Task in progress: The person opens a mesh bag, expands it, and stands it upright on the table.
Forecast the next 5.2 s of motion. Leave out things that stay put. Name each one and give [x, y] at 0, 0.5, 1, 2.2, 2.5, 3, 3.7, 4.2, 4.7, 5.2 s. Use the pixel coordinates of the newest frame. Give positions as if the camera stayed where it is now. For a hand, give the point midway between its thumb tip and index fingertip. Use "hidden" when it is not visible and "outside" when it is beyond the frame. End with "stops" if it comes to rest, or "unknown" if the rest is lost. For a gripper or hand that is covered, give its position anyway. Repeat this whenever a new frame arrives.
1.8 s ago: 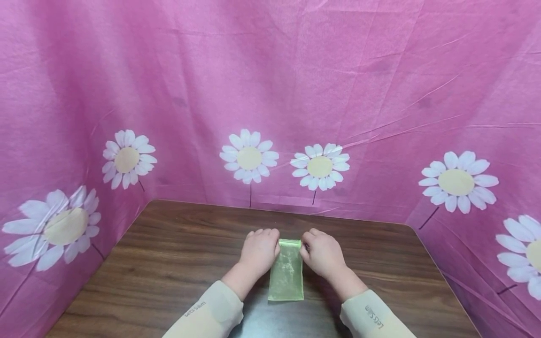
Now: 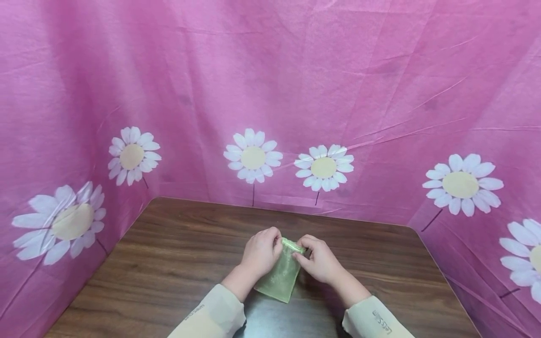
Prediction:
green mesh drawstring bag: [282, 271] [286, 273] [290, 277] [290, 278] [289, 279] [290, 279] [291, 284] [292, 286] [289, 279] [293, 273]
left hand: [284, 243] [296, 247] [294, 257] [291, 258] [289, 258] [287, 260] [290, 264] [292, 266] [290, 254] [287, 252]
right hand: [300, 258] [301, 257] [301, 260] [304, 264] [305, 265] [307, 265] [309, 267] [311, 270] [311, 265] [312, 254]

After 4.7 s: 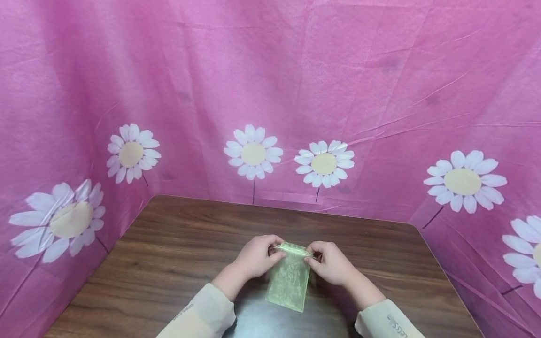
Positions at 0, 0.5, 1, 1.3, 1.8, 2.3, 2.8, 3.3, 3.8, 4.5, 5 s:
green mesh drawstring bag: [289, 277] [292, 271] [292, 266] [288, 260] [288, 250] [292, 251] [295, 249] [294, 252] [293, 256] [291, 253] [290, 250]
right hand: [311, 263] [312, 251] [314, 245] [317, 242] [315, 249] [315, 249] [318, 244] [314, 253] [313, 254] [304, 246] [302, 246]

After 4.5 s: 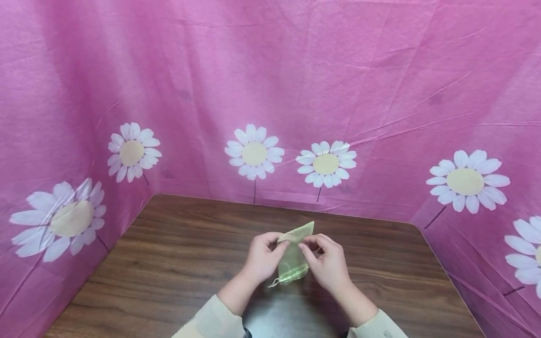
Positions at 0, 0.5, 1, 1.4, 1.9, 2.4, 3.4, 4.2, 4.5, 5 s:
green mesh drawstring bag: [293, 253] [292, 251] [291, 258] [293, 257] [296, 264] [295, 268] [292, 265] stops
left hand: [296, 244] [298, 246] [301, 250] [303, 254] [299, 250] [305, 253] [296, 250] [285, 249] [285, 250] [290, 255]
right hand: [307, 247] [305, 246] [304, 247] [307, 249] [308, 254] [305, 256] [306, 257] [313, 261] [311, 265] [304, 249]

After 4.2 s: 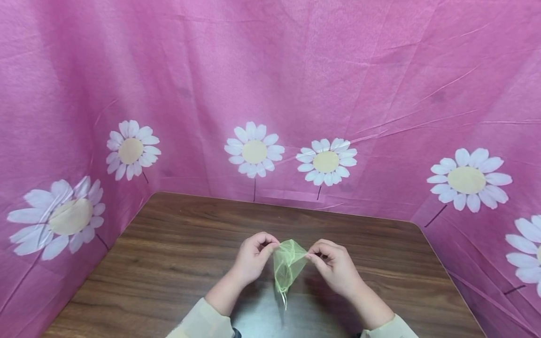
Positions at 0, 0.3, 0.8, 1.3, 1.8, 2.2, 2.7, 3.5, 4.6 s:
green mesh drawstring bag: [288, 263] [286, 261] [289, 262] [288, 266] [291, 250] stops
left hand: [285, 248] [286, 249] [290, 254] [290, 255] [288, 257] [289, 260] [285, 262] [288, 257] [282, 255]
right hand: [313, 260] [311, 264] [304, 248] [303, 259] [308, 252] stops

